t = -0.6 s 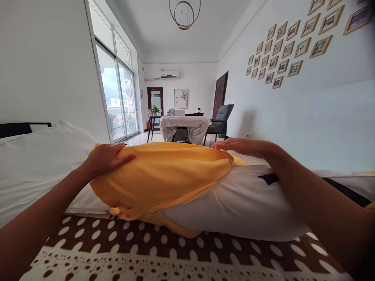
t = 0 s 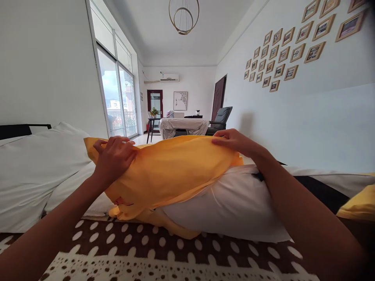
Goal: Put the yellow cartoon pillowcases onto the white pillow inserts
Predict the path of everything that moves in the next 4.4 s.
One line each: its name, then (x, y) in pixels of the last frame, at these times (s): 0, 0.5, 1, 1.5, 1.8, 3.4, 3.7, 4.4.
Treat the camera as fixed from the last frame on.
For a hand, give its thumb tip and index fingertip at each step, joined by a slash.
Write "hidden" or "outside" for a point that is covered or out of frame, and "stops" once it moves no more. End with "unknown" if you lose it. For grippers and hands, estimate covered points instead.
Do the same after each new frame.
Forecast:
yellow rabbit pillowcase: (167, 170) (157, 166) (161, 162) (161, 163) (160, 166) (184, 189) (187, 187) (171, 175)
white pillow with navy stripe: (231, 203) (239, 199) (235, 193) (224, 192) (223, 196) (224, 237) (216, 237) (171, 214)
left hand: (135, 151)/(135, 150) (206, 174)/(208, 173) (214, 167)/(215, 171) (185, 181)/(188, 181) (184, 194)/(185, 193) (179, 210)/(185, 212) (176, 200)/(181, 200) unknown
right hand: (211, 142)/(213, 145) (221, 169)/(214, 149) (213, 160)/(209, 153) (210, 162)/(209, 163) (211, 165)/(206, 158) (238, 192)/(236, 191) (230, 195)/(229, 199) (196, 190)/(197, 190)

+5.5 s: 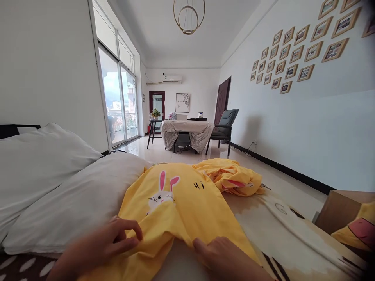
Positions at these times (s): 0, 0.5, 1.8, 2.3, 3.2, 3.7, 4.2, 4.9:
white pillow with navy stripe: (182, 261) (183, 259) (180, 251) (188, 255) (187, 267) (188, 270) (188, 272) (185, 276)
left hand: (138, 237)/(138, 237) (157, 212)/(156, 217) (149, 203)/(144, 213) (151, 209)/(138, 220) (143, 220)/(136, 225) (142, 226)/(124, 235) outside (121, 249)/(131, 253)
right hand: (217, 265)/(201, 262) (204, 209)/(203, 205) (211, 198)/(208, 200) (222, 194)/(218, 197) (216, 231)/(220, 231) (220, 231)/(228, 234) (223, 250)/(228, 243) (247, 245)/(244, 254)

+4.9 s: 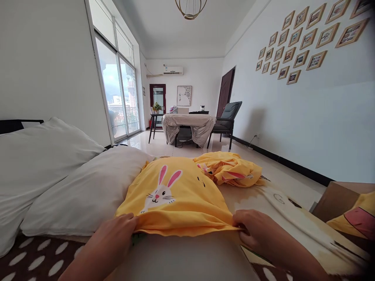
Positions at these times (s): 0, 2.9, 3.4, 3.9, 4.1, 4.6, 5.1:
yellow rabbit pillowcase: (176, 195) (175, 173) (190, 156) (178, 167) (176, 169) stops
white pillow with navy stripe: (185, 254) (177, 234) (189, 188) (180, 199) (178, 201) (177, 199) (175, 199)
left hand: (126, 231)/(136, 235) (92, 276)/(109, 236) (117, 177)/(121, 191) unknown
right hand: (243, 229)/(240, 237) (242, 221)/(231, 215) unknown

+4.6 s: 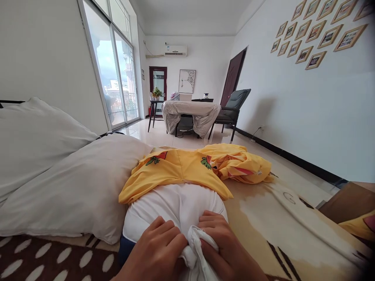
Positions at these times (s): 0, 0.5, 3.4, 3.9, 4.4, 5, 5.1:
yellow rabbit pillowcase: (176, 169) (177, 170) (191, 212) (177, 217) (179, 204) (177, 215) (177, 215)
white pillow with navy stripe: (179, 207) (177, 207) outside outside outside outside outside
left hand: (178, 241)/(182, 256) (188, 245)/(209, 222) unknown
right hand: (195, 240)/(207, 258) (200, 234)/(205, 242) outside (273, 235)/(266, 232) (258, 224)/(264, 232) (264, 258)/(245, 243) (266, 264)/(248, 247)

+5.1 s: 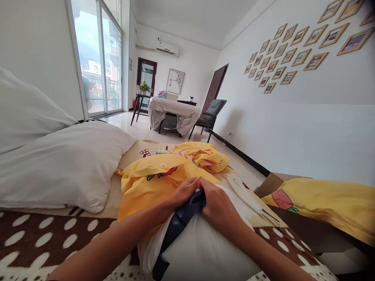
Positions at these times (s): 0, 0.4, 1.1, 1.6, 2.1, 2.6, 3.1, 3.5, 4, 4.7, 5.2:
yellow rabbit pillowcase: (157, 180) (159, 180) (161, 181) (168, 183) (164, 179) (168, 173) (160, 171) (162, 174) (176, 166) (174, 168) (180, 163)
white pillow with navy stripe: (196, 238) (198, 231) (191, 230) (200, 228) (194, 216) (191, 211) (188, 210) (192, 214) (207, 214) (210, 216) (208, 212)
left hand: (207, 178)/(200, 190) (209, 175)/(195, 181) (199, 180)/(188, 188) (163, 220)/(168, 219) (160, 213)/(165, 209) (159, 192)/(162, 192) (163, 186)/(167, 189) (151, 200)/(156, 193) (175, 192)/(178, 191) (186, 200)/(184, 188) (186, 187)/(192, 183)
right hand: (206, 201)/(198, 194) (223, 231)/(214, 202) (200, 221)/(190, 196) (221, 243)/(207, 216) (213, 237)/(196, 210) (198, 229)/(185, 203) (185, 204)/(179, 200) (204, 195)/(196, 186) (225, 187)/(221, 178) (226, 190)/(224, 178) (209, 212)/(209, 186)

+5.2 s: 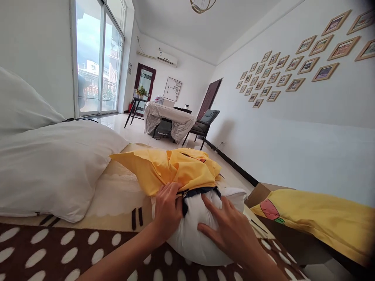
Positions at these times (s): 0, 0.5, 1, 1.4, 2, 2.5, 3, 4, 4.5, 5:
yellow rabbit pillowcase: (173, 169) (175, 174) (184, 166) (198, 163) (197, 162) (193, 171) (164, 165) (114, 187) (193, 179) (214, 184)
white pillow with navy stripe: (199, 222) (202, 222) (205, 218) (214, 212) (220, 218) (221, 223) (201, 213) outside (163, 265) (193, 262)
left hand: (178, 195)/(184, 191) (178, 214)/(187, 206) (173, 192)/(182, 188) (191, 185)/(197, 190) (212, 184)/(217, 189) (206, 207)/(209, 212) (179, 204)/(181, 200) unknown
right hand: (200, 222)/(201, 195) (202, 197)/(210, 195) (221, 204)/(225, 197) (223, 216)/(236, 201) (225, 203)/(234, 201) (222, 200)/(227, 199) (189, 235)/(185, 209) outside/(127, 279) (146, 274)/(170, 260) outside

